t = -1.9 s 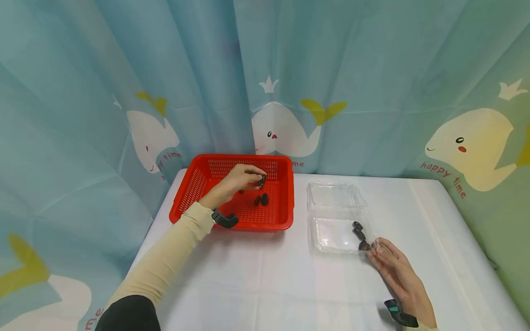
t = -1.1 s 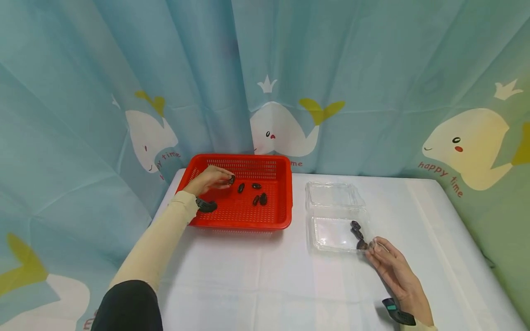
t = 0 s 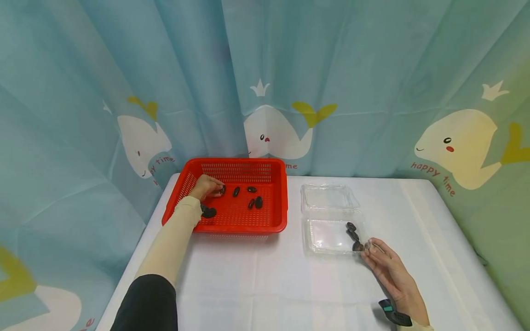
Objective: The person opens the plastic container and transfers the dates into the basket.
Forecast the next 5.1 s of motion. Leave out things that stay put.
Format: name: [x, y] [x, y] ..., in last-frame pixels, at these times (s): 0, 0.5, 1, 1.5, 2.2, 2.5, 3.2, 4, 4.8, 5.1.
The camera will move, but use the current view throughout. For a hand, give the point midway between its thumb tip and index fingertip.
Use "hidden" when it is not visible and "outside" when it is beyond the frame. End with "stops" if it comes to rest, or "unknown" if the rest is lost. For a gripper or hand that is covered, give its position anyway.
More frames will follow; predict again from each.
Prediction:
left hand: [221, 186] [221, 188] [223, 190] [226, 181] [244, 188] [253, 194] [284, 211] [331, 224] [345, 227] [350, 231]

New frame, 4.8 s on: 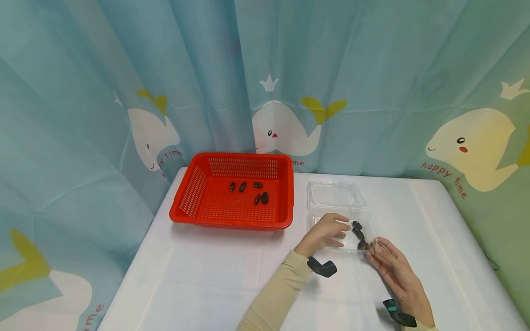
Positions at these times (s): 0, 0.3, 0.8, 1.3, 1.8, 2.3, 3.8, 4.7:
dark date: [359, 234] [359, 234] [359, 234] [359, 234] [362, 239] [364, 235] [358, 227] [324, 217]
left hand: [351, 226] [356, 230] [356, 228] [358, 228] [363, 231] [367, 233] [359, 225] [330, 209]

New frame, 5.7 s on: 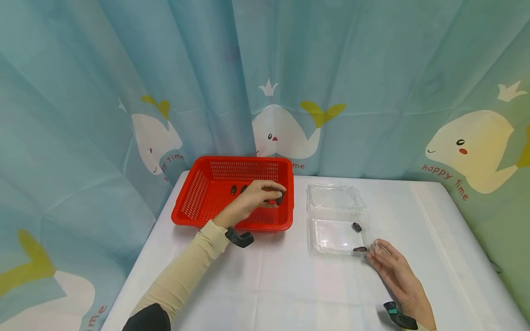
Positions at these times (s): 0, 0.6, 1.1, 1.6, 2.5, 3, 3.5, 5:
dark date: [279, 199] [264, 198] [250, 197] [248, 197] [249, 202] [247, 204] stops
left hand: [283, 193] [265, 193] [252, 192] [250, 191] [251, 196] [250, 198] [248, 199] [267, 192]

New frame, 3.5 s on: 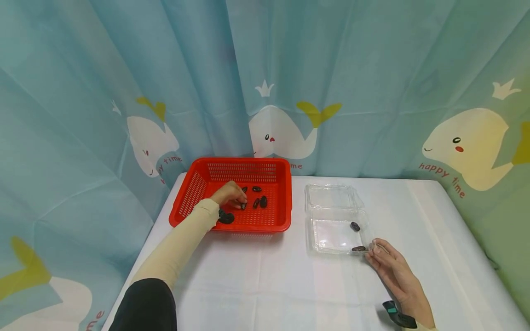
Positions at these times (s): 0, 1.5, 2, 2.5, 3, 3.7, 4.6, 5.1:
left hand: [246, 201] [265, 193] [296, 217] [322, 231] [346, 236] [356, 247] [361, 249] [361, 249]

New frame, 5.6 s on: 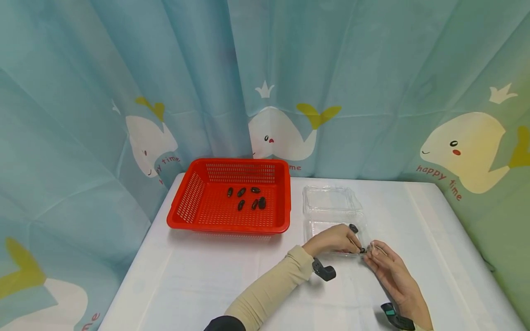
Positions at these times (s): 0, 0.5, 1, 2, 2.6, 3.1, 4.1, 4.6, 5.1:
dark date: hidden hidden [348, 251] [317, 213] [286, 196] [258, 190] [234, 201] stops
left hand: [360, 252] [359, 252] [354, 251] [325, 212] [292, 193] [262, 187] [237, 199] stops

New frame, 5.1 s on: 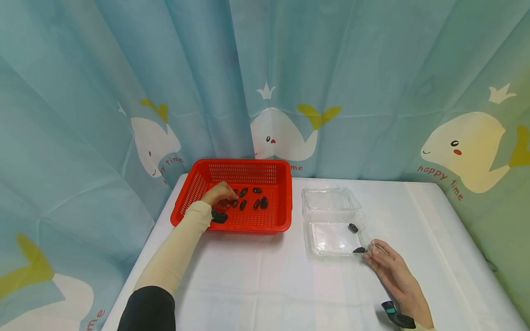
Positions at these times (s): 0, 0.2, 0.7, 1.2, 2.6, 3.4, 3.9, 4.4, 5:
left hand: [237, 201] [238, 196] [251, 190] [266, 193] [343, 240] [357, 241] [357, 242] [362, 246] [361, 249]

